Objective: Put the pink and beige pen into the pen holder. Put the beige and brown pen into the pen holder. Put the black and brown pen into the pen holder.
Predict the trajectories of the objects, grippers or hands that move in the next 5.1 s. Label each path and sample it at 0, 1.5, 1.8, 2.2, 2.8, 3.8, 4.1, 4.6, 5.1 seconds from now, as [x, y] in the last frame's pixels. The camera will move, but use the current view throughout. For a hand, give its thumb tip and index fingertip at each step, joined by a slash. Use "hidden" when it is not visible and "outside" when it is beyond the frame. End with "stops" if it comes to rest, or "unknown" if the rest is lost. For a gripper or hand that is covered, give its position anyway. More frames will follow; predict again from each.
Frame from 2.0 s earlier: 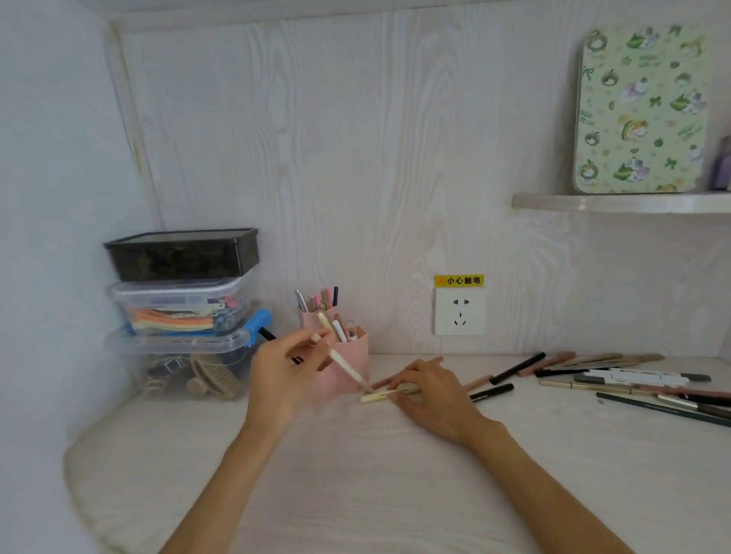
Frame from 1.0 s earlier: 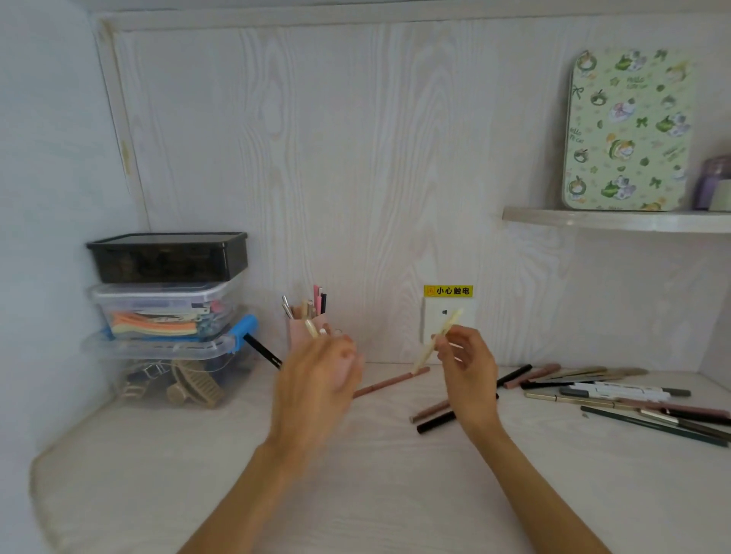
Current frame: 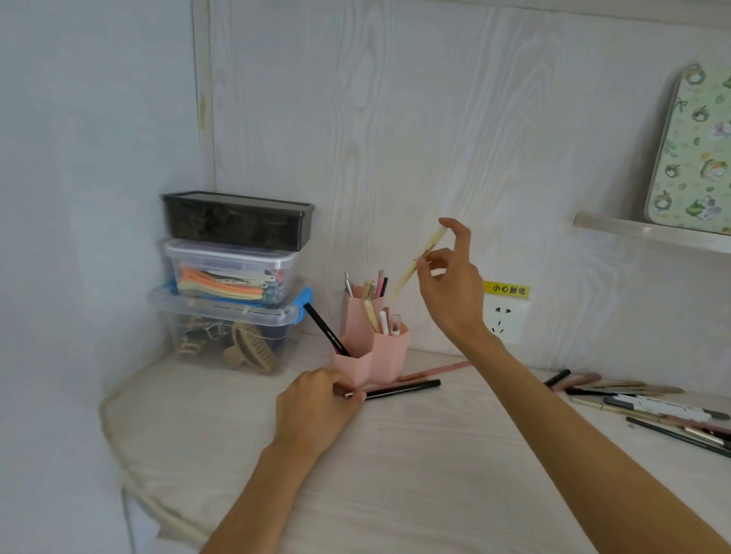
pink pen holder: [371, 348] [371, 348] [371, 348] [371, 348] [374, 351] [364, 353] [371, 349] [390, 350] [390, 350]
pale yellow pen: [420, 258] [424, 316] stops
rose-brown slim pen: [383, 386] [437, 306] [444, 270] hidden hidden hidden hidden hidden hidden
black pen: [395, 391] [410, 385] [410, 385] [407, 386] [418, 326] [349, 324] stops
thin dusty pink pen: [435, 370] [435, 370] [435, 370] [435, 370] [435, 370] [435, 370] [435, 370] [420, 380] [428, 344]
black pen: [555, 379] [555, 379] [555, 379] [555, 379] [555, 379] [555, 379] [555, 379] [555, 379] [529, 379]
dusty rose capped pen: [576, 382] [576, 382] [576, 382] [576, 382] [576, 382] [576, 382] [576, 382] [576, 382] [557, 380]
left hand: [365, 386]/[357, 380] [312, 277]/[313, 273] [351, 232]/[344, 230] [364, 305]/[358, 284] [343, 361]/[331, 353] [337, 361]/[329, 353] [350, 374]/[348, 365] [416, 383]/[413, 370] [426, 331]/[418, 314]
right hand: [422, 258]/[441, 220] [418, 382]/[416, 373] [417, 382]/[416, 373] [419, 385]/[414, 376] [451, 333]/[442, 319] [347, 283]/[319, 265] [446, 301]/[418, 281] [460, 385]/[439, 364] [493, 384]/[489, 377]

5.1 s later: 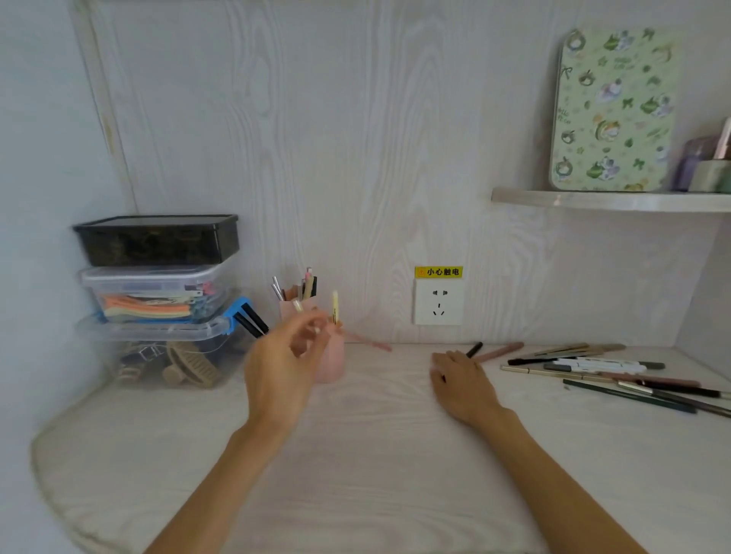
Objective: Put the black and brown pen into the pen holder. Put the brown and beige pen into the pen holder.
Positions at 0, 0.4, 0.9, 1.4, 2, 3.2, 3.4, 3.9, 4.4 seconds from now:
pink pen holder: [322, 348] [322, 348] [322, 348] [325, 344] [327, 344] [333, 339] [337, 348] stops
thin dusty pink pen: [356, 337] [271, 238] hidden hidden hidden hidden hidden hidden hidden
black pen: [466, 356] [421, 359] [419, 360] [419, 370] [396, 263] [289, 333] [289, 333] [289, 333] hidden
dusty rose capped pen: [498, 353] [458, 351] [459, 350] [457, 359] [457, 359] [457, 359] [457, 359] [446, 362] [331, 309]
slim beige-gold pen: [545, 372] [545, 372] [545, 372] [545, 372] hidden hidden [532, 369] [522, 370] [458, 363]
white pen with gray cap: [583, 368] [583, 368] [583, 368] [583, 368] hidden hidden hidden [517, 367] [434, 365]
left hand: [335, 325]/[330, 309] [255, 214]/[244, 203] [277, 319]/[259, 295] [328, 362]/[300, 352] [326, 360]/[301, 342] [357, 366]/[351, 365] [426, 368]/[419, 351] [415, 358]/[418, 353] [300, 289]/[302, 273]
right hand: [435, 366]/[434, 360] [393, 370]/[395, 355] [424, 366]/[409, 349] [420, 373]/[408, 369] [398, 256]/[413, 235] [490, 363]/[479, 343] [531, 370]/[550, 348] [514, 376]/[495, 366] [419, 366]/[411, 363]

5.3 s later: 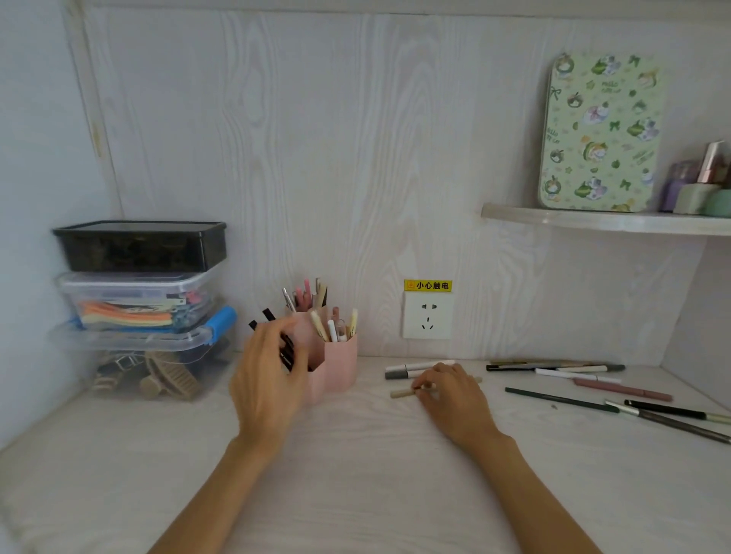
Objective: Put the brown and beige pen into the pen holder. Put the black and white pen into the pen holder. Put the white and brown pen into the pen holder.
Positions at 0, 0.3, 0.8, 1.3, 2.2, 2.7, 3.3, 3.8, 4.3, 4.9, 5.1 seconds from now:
pink pen holder: [324, 360] [321, 359] [337, 360] [345, 361] stops
slim beige-gold pen: [432, 387] [414, 331] [349, 249] [332, 298] hidden hidden hidden hidden hidden hidden hidden
white pen with gray cap: [418, 372] [418, 372] [418, 372] [418, 372] [429, 373] [413, 388] [320, 337] [317, 351] stops
dark green pencil: [561, 400] [561, 400] [561, 400] [561, 400] [542, 394] [498, 394] [448, 392] [444, 379] [376, 288] [386, 317] [386, 317]
left hand: [300, 344]/[298, 326] [314, 362]/[266, 359] [329, 365]/[307, 366] [341, 378]/[314, 363] [411, 386]/[421, 373] [405, 387]/[406, 382] [309, 305]/[301, 303] [314, 367]/[302, 368] [324, 381]/[326, 375] [391, 391]/[401, 382] [405, 387]/[408, 364]
right hand: [419, 384]/[410, 382] [419, 317]/[419, 311] [364, 235]/[379, 200] [341, 286]/[331, 281] [512, 389]/[497, 382] [471, 393]/[457, 389] [404, 384]/[396, 375] [408, 366]/[405, 360] [397, 260]/[400, 251] [439, 334]/[434, 324] [501, 383]/[498, 363]

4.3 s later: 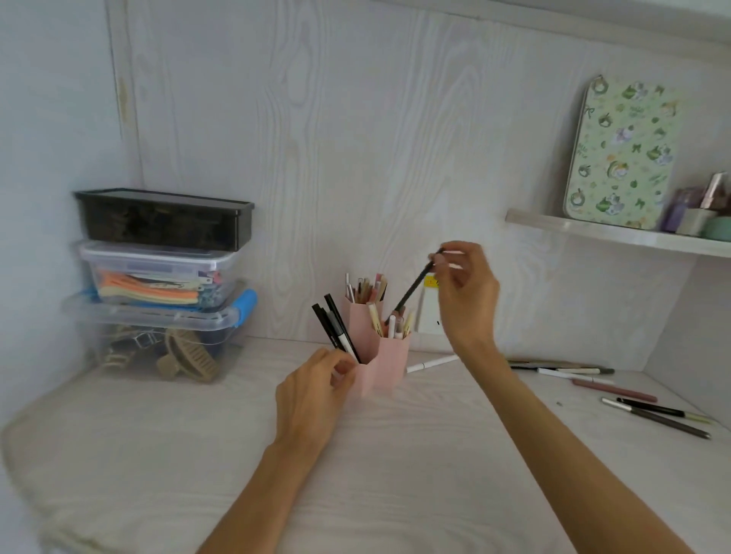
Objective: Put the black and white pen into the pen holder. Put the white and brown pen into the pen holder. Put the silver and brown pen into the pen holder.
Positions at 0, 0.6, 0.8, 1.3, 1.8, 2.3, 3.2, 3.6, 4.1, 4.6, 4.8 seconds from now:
slim white pen: [434, 362] [434, 362] [435, 361] [445, 371] [426, 361] [377, 305] [397, 327] hidden hidden hidden hidden
dark green pencil: [418, 281] [413, 308] stops
short white pen: [565, 375] [565, 375] [565, 375] [540, 375] [444, 390] [430, 391] [452, 335] [412, 298] hidden hidden hidden
thick dusty rose pen: [614, 390] [614, 390] [614, 390] [614, 390] [614, 390] [614, 390] [614, 390] [614, 390] [614, 390] [541, 376] [535, 382]
left hand: [353, 369]/[355, 363] [420, 382]/[428, 374] [427, 379]/[429, 357] [430, 377]/[437, 366] [415, 335]/[410, 332] [366, 273]/[356, 275] [359, 359]/[332, 344] [370, 358]/[345, 352] [400, 383]/[391, 380] [464, 370]/[462, 340] [467, 366]/[467, 359]
right hand: [441, 255]/[444, 247] [463, 330]/[456, 320] [512, 380]/[508, 361] [532, 381]/[535, 359] [448, 391]/[434, 381] [450, 385]/[440, 369] [471, 339]/[474, 316] [402, 290]/[416, 276] [440, 320]/[428, 299] [524, 388]/[509, 372] [527, 385]/[512, 356]

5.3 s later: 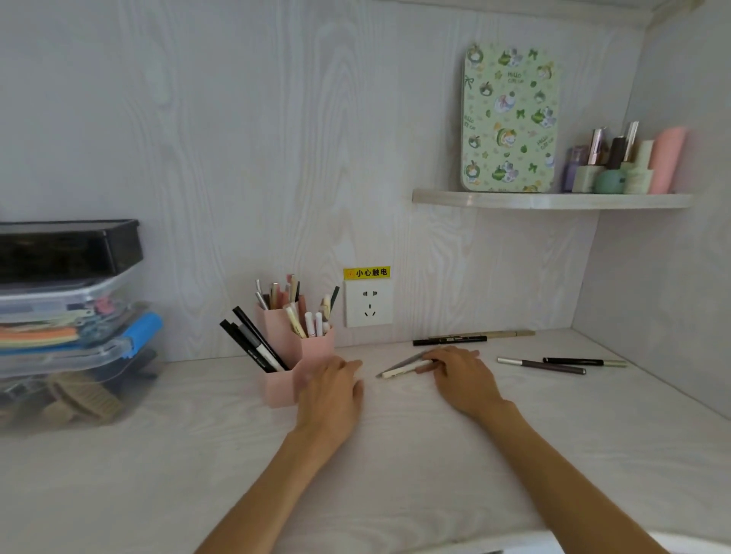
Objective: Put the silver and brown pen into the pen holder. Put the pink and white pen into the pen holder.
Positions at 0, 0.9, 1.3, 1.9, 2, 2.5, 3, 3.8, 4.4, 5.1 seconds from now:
thin silver-gray pen: [404, 363] [390, 365] [383, 366] [235, 256] [256, 267] hidden hidden hidden hidden hidden
thick dusty rose pen: [443, 361] [464, 359] [438, 362] [383, 364] [386, 363] [377, 373] [381, 383] [334, 354] [240, 298] hidden
white pen with gray cap: [411, 367] [450, 347] [420, 362] [351, 368] [357, 363] [378, 363] [315, 390] [210, 435] outside [171, 390]
left hand: [359, 370]/[362, 352] [399, 354]/[407, 341] [363, 384]/[368, 376] [242, 260]/[202, 193] [264, 278]/[247, 225] [351, 373]/[360, 365] [358, 380]/[359, 379] [262, 406]/[263, 402] [216, 366]/[199, 360] [201, 359]/[190, 353]
right hand: [439, 365]/[423, 353] [465, 359]/[451, 345] [437, 359]/[425, 353] [380, 364]/[371, 359] [383, 363]/[373, 358] [401, 373]/[376, 362] [397, 370]/[388, 373] [380, 348]/[377, 344] [277, 282]/[275, 274] [426, 329]/[427, 315]

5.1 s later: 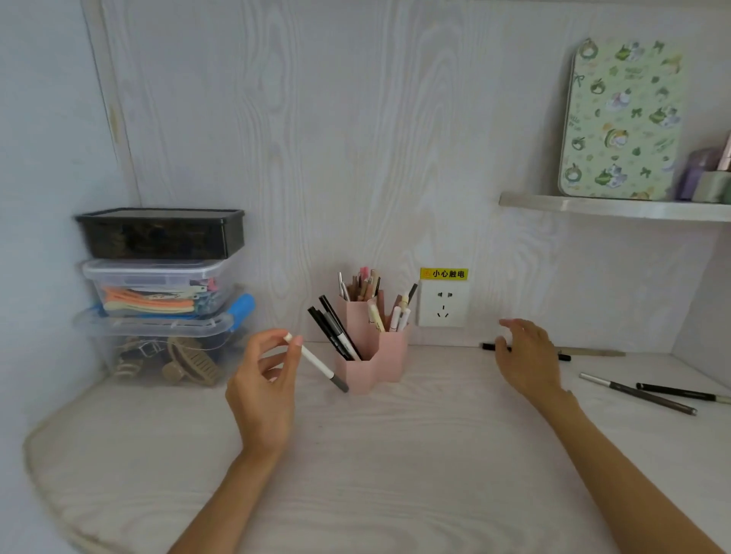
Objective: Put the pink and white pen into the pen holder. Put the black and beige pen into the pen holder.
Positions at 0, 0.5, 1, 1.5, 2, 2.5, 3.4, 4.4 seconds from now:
white pen with gray cap: [316, 362] [363, 283] hidden hidden hidden hidden hidden hidden
black pen with gold lettering: [525, 352] [520, 351] [499, 357] [432, 393] [379, 311] [387, 267] [396, 305] hidden
dark brown pen with silver cap: [637, 393] [637, 393] [637, 393] [637, 393] [637, 393] [637, 393] [637, 393] [618, 386]
left hand: [299, 340]/[290, 333] [345, 256]/[332, 248] [378, 332]/[381, 301] [406, 387]/[414, 373] [362, 315]/[351, 295] [383, 258]/[377, 227] [380, 312]/[388, 296] [515, 350]/[511, 347]
right hand: [504, 338]/[504, 323] [503, 360]/[502, 343] [501, 365]/[490, 348] [429, 396]/[421, 376] [431, 356]/[425, 349] [434, 372]/[424, 362] [472, 373]/[454, 369] [613, 384]/[595, 378]

